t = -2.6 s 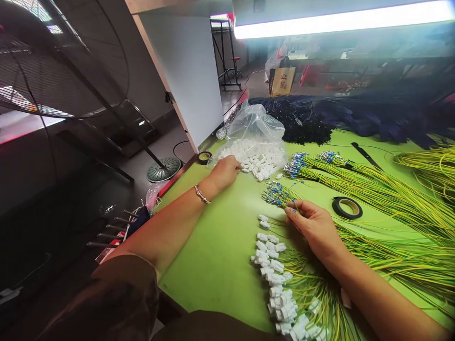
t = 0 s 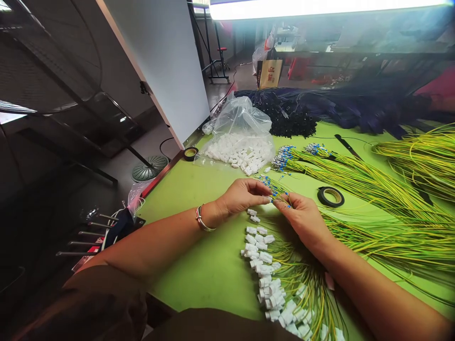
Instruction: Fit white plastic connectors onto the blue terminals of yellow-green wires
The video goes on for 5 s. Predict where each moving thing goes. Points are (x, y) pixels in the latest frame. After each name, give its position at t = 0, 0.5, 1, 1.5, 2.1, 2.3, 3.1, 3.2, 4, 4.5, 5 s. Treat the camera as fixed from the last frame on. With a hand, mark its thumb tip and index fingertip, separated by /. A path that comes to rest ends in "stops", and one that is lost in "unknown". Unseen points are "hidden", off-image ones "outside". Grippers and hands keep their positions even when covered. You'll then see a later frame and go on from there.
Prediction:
clear plastic bag of white connectors: (240, 132) (240, 132) (245, 130) (246, 128) (250, 117) (249, 120) (238, 123) stops
bunch of yellow-green wires with blue terminals: (344, 231) (341, 229) (344, 231) (339, 229) (336, 227) (335, 227) (360, 238) (359, 237) (353, 237) stops
white plastic connector: (269, 199) (260, 213) (251, 213) (251, 213) (251, 213) (251, 213) (251, 213) (251, 213) hidden hidden hidden
white plastic connector: hidden hidden hidden hidden hidden hidden hidden (242, 177) (262, 203) (258, 198) (263, 203)
left hand: (274, 202)/(270, 194) (263, 217)/(264, 211) (233, 118)/(227, 105) (238, 106)/(235, 112) (237, 100)/(236, 95) (235, 111)/(230, 96) (243, 180)/(246, 183) (245, 179)/(249, 179) (267, 203)/(270, 199) (264, 195)/(261, 193) (266, 204)/(260, 199)
right hand: (274, 201)/(276, 209) (274, 200)/(278, 208) (273, 201)/(278, 215) (271, 205)/(273, 214) (272, 206)/(272, 215) (274, 204)/(273, 204) (276, 204)/(276, 206) (276, 203)/(276, 206) (279, 208)/(279, 212) stops

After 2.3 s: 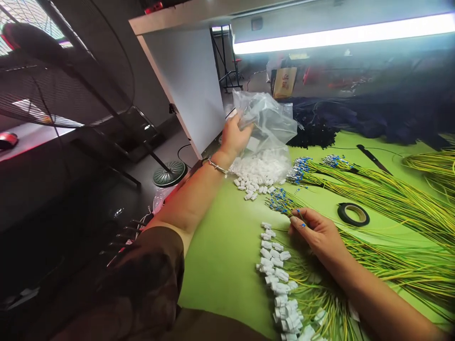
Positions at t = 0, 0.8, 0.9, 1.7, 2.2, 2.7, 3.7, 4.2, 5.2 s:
clear plastic bag of white connectors: (264, 133) (254, 136) stops
bunch of yellow-green wires with blue terminals: (360, 250) (390, 266) (388, 265) (381, 264) stops
white plastic connector: hidden hidden (258, 189) (278, 218) (274, 212) (279, 218) (283, 221) stops
left hand: (251, 125)/(247, 111) (258, 192)/(261, 195) (261, 191)/(265, 191) (284, 218)/(286, 213) (280, 210)/(277, 207) (282, 220)/(276, 213) (283, 221)/(278, 215) (286, 221)/(277, 216) (285, 225)/(278, 219)
right hand: (290, 219)/(290, 218) (293, 220)/(293, 221) (293, 219)/(292, 221) (296, 224)/(296, 227) (296, 225)/(298, 230) (296, 225)/(298, 230) (289, 223)/(292, 227) stops

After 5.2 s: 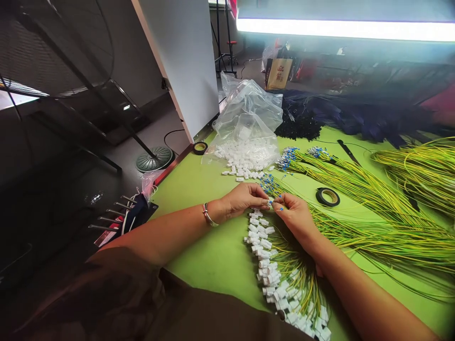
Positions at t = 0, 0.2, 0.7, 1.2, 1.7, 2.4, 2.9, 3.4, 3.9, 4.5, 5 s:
white plastic connector: (271, 202) (271, 229) hidden hidden hidden hidden hidden hidden hidden hidden hidden
white plastic connector: hidden hidden hidden (249, 184) (273, 200) (271, 201) (273, 201) (272, 201) (255, 209) stops
white plastic connector: hidden hidden hidden hidden hidden hidden hidden hidden hidden (247, 173) (268, 196)
left hand: (272, 202)/(266, 199) (270, 232)/(272, 228) (243, 181)/(245, 182) (248, 186)/(254, 179) (267, 201)/(273, 186) (271, 203)/(271, 193) (273, 204)/(269, 197) (271, 204)/(268, 200) (240, 176)/(244, 176) (248, 176)/(251, 174) (270, 195)/(270, 192)

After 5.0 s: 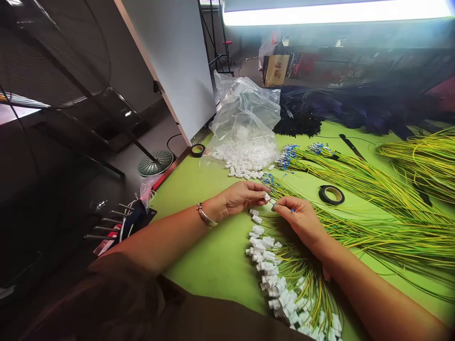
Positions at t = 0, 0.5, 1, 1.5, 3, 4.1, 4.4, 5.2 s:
white plastic connector: (267, 197) (269, 199) (271, 202) (272, 203) (253, 209) hidden hidden hidden
white plastic connector: hidden hidden hidden hidden (261, 189) (267, 199) (272, 202) (273, 202)
left hand: (269, 196)/(270, 192) (268, 198)/(266, 193) (272, 203)/(269, 198) (274, 204)/(269, 199) (264, 187)/(259, 186) (272, 191)/(262, 200) (275, 199)/(267, 203) (277, 202)/(269, 206)

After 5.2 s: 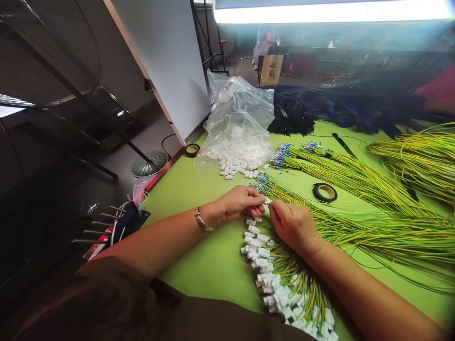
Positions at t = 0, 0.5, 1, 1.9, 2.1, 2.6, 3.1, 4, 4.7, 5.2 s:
bunch of yellow-green wires with blue terminals: (341, 227) (339, 227) (339, 227) (339, 227) (337, 226) (339, 227) (329, 224) (341, 227) stops
white plastic connector: (267, 201) (267, 205) (266, 205) (265, 209) (263, 238) hidden hidden hidden hidden hidden
white plastic connector: hidden hidden hidden hidden hidden hidden (227, 167) (264, 201) (267, 202) (271, 203)
left hand: (272, 200)/(264, 205) (272, 202)/(266, 205) (270, 199)/(263, 205) (271, 210)/(264, 215) (267, 238)/(263, 238) (251, 196)/(251, 197) (225, 168)/(233, 168) (268, 196)/(262, 200) (269, 198)/(267, 199) (269, 199)/(265, 197)
right hand: (272, 208)/(273, 215) (273, 210)/(272, 216) (272, 209)/(271, 215) (272, 209)/(271, 212) (272, 199)/(272, 195) (280, 194)/(281, 195) (271, 205)/(270, 206) (280, 204)/(282, 207) (275, 210)/(277, 214) (279, 205)/(282, 211)

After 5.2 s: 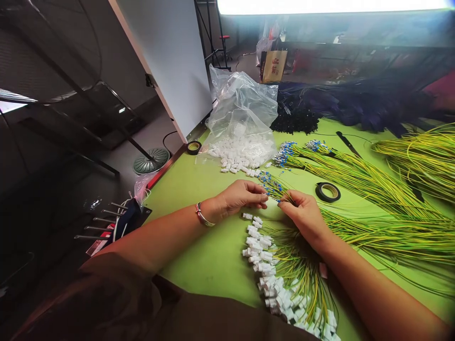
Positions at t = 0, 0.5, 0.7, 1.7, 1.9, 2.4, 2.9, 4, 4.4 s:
white plastic connector: (274, 202) (273, 200) (273, 202) (272, 203) (273, 203) (272, 204) (273, 203) (247, 221) (247, 221)
white plastic connector: hidden hidden hidden hidden hidden hidden hidden (254, 183) (264, 194)
left hand: (272, 198)/(267, 196) (273, 202)/(274, 196) (273, 203)/(269, 199) (275, 207)/(267, 203) (275, 206)/(269, 201) (273, 205)/(270, 202) (271, 206)/(271, 204) (250, 187)/(252, 185) (269, 196)/(264, 196)
right hand: (281, 204)/(285, 210) (281, 207)/(283, 212) (281, 208)/(283, 213) (277, 210)/(281, 215) (276, 209)/(283, 214) (275, 208)/(281, 215) (275, 205)/(279, 213) (277, 201)/(277, 204) (273, 200)/(274, 203)

